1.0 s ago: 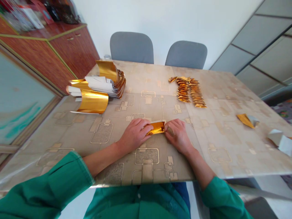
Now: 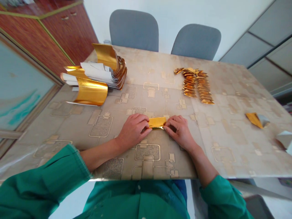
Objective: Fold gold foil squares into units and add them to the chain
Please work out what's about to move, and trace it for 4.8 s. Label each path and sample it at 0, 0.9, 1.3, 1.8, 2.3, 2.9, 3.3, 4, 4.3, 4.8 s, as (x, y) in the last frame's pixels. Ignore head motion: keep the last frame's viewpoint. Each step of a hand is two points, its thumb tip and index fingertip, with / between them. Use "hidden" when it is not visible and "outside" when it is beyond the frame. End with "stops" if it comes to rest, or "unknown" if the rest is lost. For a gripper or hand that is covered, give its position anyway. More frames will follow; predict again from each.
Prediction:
left hand: (150, 129)/(147, 129) (149, 128)/(145, 129) (149, 128)/(145, 129) (159, 142)/(162, 132) (157, 153)/(161, 136) (157, 152)/(162, 135) (150, 149)/(155, 134) (153, 145)/(155, 131) (150, 144)/(152, 132) (147, 141)/(150, 131)
right hand: (164, 126)/(166, 129) (163, 124)/(167, 128) (163, 124)/(167, 128) (163, 123)/(167, 128) (163, 124)/(166, 128) (162, 134)/(160, 128) (163, 134)/(161, 128) (163, 124)/(164, 127) (164, 125)/(164, 127) (167, 130)/(162, 127)

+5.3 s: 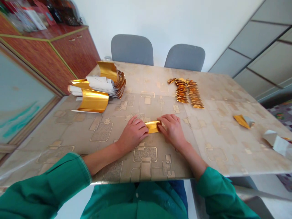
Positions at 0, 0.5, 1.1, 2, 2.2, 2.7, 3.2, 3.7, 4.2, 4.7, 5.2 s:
gold foil square with white backing: (153, 127) (152, 127) (153, 129) (153, 130) (154, 131) (154, 134) stops
left hand: (149, 132)/(147, 133) (148, 134)/(148, 130) (148, 134)/(148, 135) (148, 135)/(146, 128) (146, 134)/(154, 129) (149, 137)/(153, 136) (144, 139)/(151, 136) (142, 138)/(148, 136) (147, 140)/(146, 139) (149, 139)/(149, 139) (150, 131)/(149, 122)
right hand: (160, 124)/(158, 122) (158, 125)/(156, 123) (159, 125)/(159, 128) (156, 135)/(156, 136) (157, 134)/(156, 135) (152, 150)/(152, 136) (159, 148)/(160, 136) (155, 142)/(155, 137) (160, 140)/(160, 137) (157, 131)/(161, 133) (157, 131)/(159, 123)

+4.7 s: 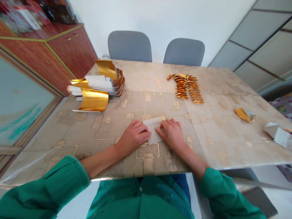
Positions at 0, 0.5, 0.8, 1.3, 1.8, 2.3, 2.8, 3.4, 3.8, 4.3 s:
left hand: (150, 135)/(150, 135) (151, 128)/(150, 119) (150, 128)/(151, 120) (150, 128)/(153, 127) (152, 136)/(156, 130) (153, 138)/(155, 132) (146, 141)/(152, 136) (146, 135)/(152, 133) (151, 132)/(153, 131) (148, 130)/(152, 130)
right hand: (157, 128)/(162, 130) (157, 127)/(159, 120) (158, 127)/(159, 116) (159, 127)/(158, 118) (158, 128)/(157, 127) (163, 131)/(156, 126) (166, 129)/(159, 122) (157, 131)/(151, 128) (157, 129)/(154, 129) (153, 135)/(156, 130)

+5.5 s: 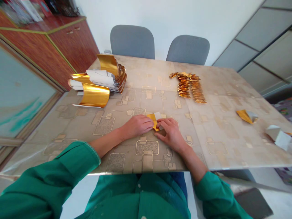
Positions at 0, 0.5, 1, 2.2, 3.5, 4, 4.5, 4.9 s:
left hand: (152, 127)/(152, 127) (153, 127)/(152, 127) (153, 124)/(150, 125) (154, 123)/(149, 122) (153, 131)/(155, 130) (154, 127)/(155, 127) (151, 128)/(153, 127) (150, 137)/(155, 129)
right hand: (156, 132)/(157, 129) (157, 130)/(158, 130) (158, 128)/(160, 131) (157, 128)/(157, 129) (162, 136)/(158, 134) (161, 129)/(157, 125) (161, 126)/(159, 128) (158, 124)/(160, 125)

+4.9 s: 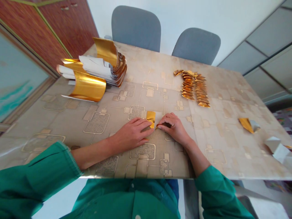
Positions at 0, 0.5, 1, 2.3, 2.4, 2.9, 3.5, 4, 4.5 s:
left hand: (147, 139)/(153, 131) (149, 140)/(155, 130) (148, 139)/(155, 131) (148, 139)/(155, 131) (148, 139)/(155, 131) (147, 139)/(152, 130) (147, 141)/(151, 131) (147, 138)/(151, 128) (149, 127)/(149, 126)
right hand: (157, 125)/(159, 126) (155, 125)/(158, 125) (155, 123)/(160, 117) (161, 121)/(163, 122) (160, 124)/(160, 126) (159, 132)/(156, 131) (159, 137)/(154, 130) (158, 137)/(153, 129) (163, 127)/(156, 123)

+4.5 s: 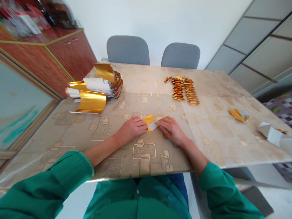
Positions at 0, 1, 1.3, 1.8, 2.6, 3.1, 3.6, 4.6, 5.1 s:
right hand: (159, 126)/(153, 124) (155, 136)/(152, 127) (157, 131)/(153, 129) (155, 136)/(153, 128) (156, 131)/(157, 130) (156, 129)/(157, 129) (156, 129)/(154, 130) (152, 129)/(155, 130) (154, 129)/(157, 130)

